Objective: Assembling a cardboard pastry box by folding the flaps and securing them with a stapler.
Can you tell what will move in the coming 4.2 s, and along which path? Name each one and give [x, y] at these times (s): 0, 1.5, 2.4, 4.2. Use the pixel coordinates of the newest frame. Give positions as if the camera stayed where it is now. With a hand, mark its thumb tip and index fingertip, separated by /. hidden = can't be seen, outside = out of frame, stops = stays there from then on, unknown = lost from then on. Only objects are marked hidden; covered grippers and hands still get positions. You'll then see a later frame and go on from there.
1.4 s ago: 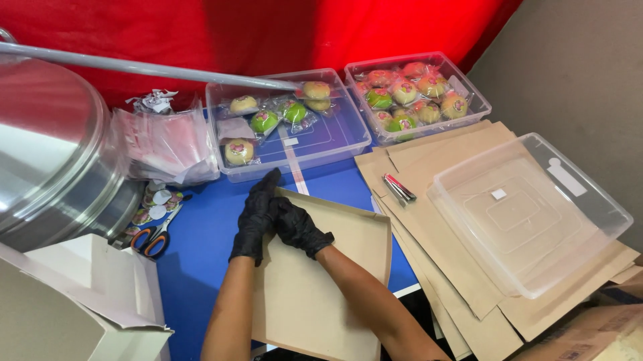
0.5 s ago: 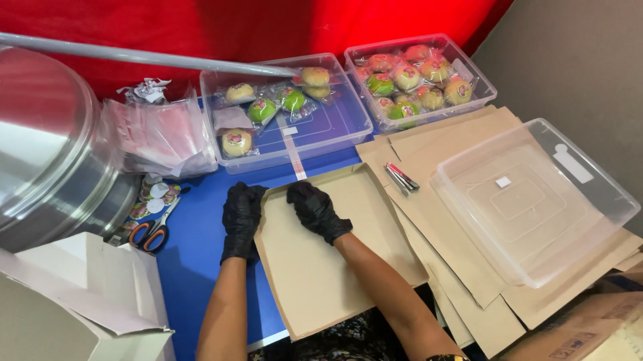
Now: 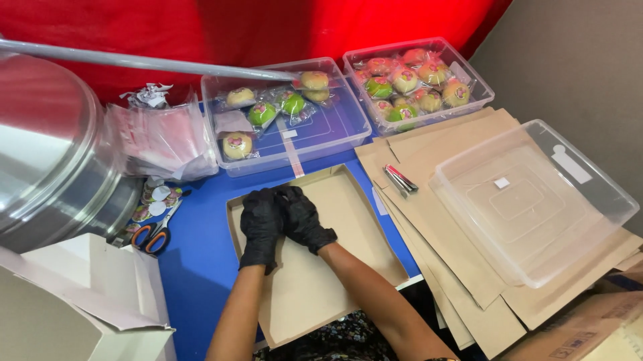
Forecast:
shallow cardboard box lid: [316, 251] [309, 244] [307, 243] [297, 240]
left hand: [270, 203]/[267, 191] [297, 207]/[289, 188] [289, 213]/[260, 193] [243, 197]/[241, 178]
right hand: [276, 206]/[276, 191] [299, 202]/[295, 189] [313, 196]/[319, 181] [272, 173]/[280, 171]

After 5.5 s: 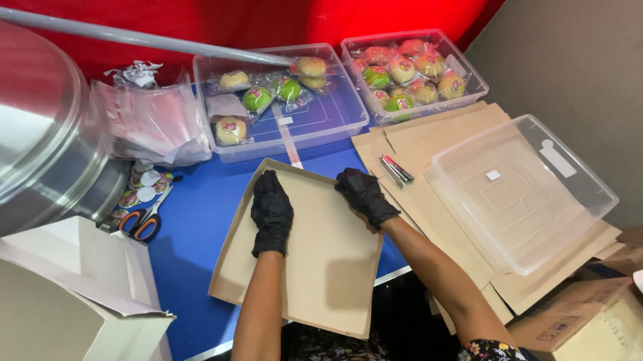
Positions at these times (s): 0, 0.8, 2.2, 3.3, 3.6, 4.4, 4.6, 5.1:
shallow cardboard box lid: [301, 249] [279, 265] [306, 252] stops
left hand: [273, 194]/[275, 171] [274, 199]/[269, 194] [248, 187]/[240, 168] [259, 182]/[260, 183] [289, 210]/[279, 193] [298, 211]/[283, 189] [295, 213]/[282, 191] [287, 214]/[277, 190]
right hand: [333, 186]/[337, 183] [306, 190]/[305, 170] [257, 182]/[254, 177] [291, 183]/[290, 175] [284, 182]/[285, 178] [277, 185]/[276, 180] [284, 180]/[281, 175] [288, 202]/[281, 189]

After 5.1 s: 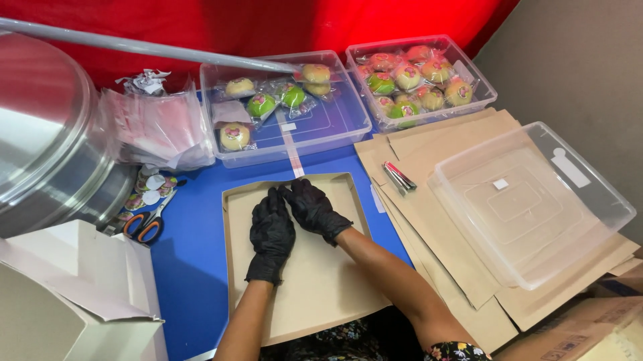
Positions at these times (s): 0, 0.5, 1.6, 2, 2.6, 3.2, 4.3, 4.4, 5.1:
shallow cardboard box lid: [303, 257] [301, 258] [295, 253] [292, 255] [297, 259] [294, 256] [292, 252] [292, 252] [288, 248]
left hand: [286, 216]/[276, 192] [278, 219]/[272, 197] [260, 204]/[247, 191] [270, 209]/[260, 198] [276, 215]/[265, 197] [277, 213]/[261, 191] [276, 213]/[258, 188] [277, 211]/[251, 188] [273, 208]/[257, 185]
right hand: [286, 205]/[280, 192] [296, 202]/[284, 188] [313, 191]/[315, 177] [289, 196]/[286, 183] [283, 180]/[286, 178] [279, 188]/[276, 187] [281, 213]/[277, 189] [285, 213]/[291, 184] [292, 202]/[293, 180]

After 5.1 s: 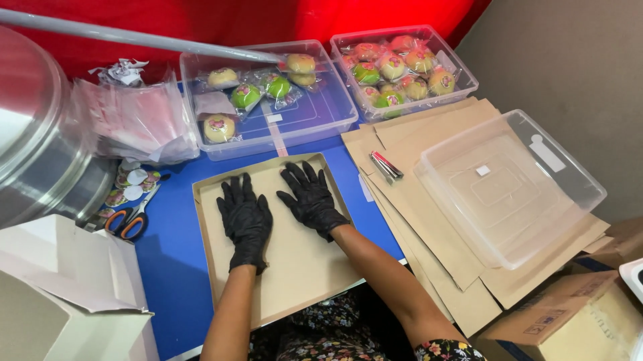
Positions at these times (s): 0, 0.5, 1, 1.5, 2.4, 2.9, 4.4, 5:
shallow cardboard box lid: [278, 239] [280, 238] [287, 240] [287, 239] [293, 244] [293, 235] [488, 179] [488, 179]
deep cardboard pastry box: [48, 311] [48, 311] [48, 311] [48, 311] [48, 311] [48, 311] [48, 311] [224, 211]
left hand: [262, 199]/[245, 176] [284, 197]/[263, 173] [250, 201]/[232, 182] [246, 207]/[232, 183] [265, 183]/[265, 155] [202, 201]/[195, 182] [115, 219]/[101, 192] [220, 188]/[227, 168]
right hand: [281, 192]/[281, 170] [294, 186]/[288, 170] [247, 214]/[239, 196] [289, 200]/[294, 170] [294, 185]/[296, 163] [339, 159]/[343, 150] outside [369, 328]/[357, 314]

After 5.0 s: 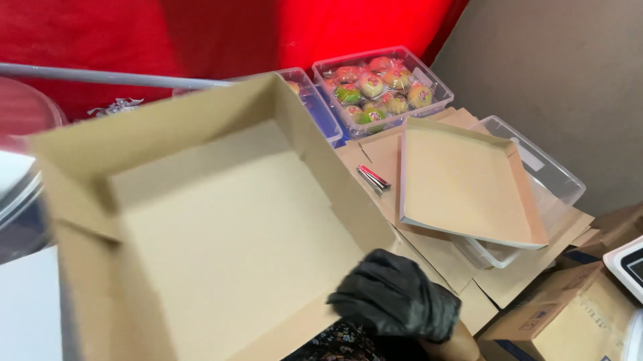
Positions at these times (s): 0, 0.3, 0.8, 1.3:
deep cardboard pastry box: [216, 231] [300, 251] [277, 248] [288, 254]
left hand: [213, 211]/[219, 192] [166, 228]/[175, 206] [175, 199]/[183, 178] [195, 204]/[192, 191]
right hand: [350, 326]/[340, 315] [370, 303]/[361, 297] [270, 248]/[260, 241] [242, 231]/[234, 214]

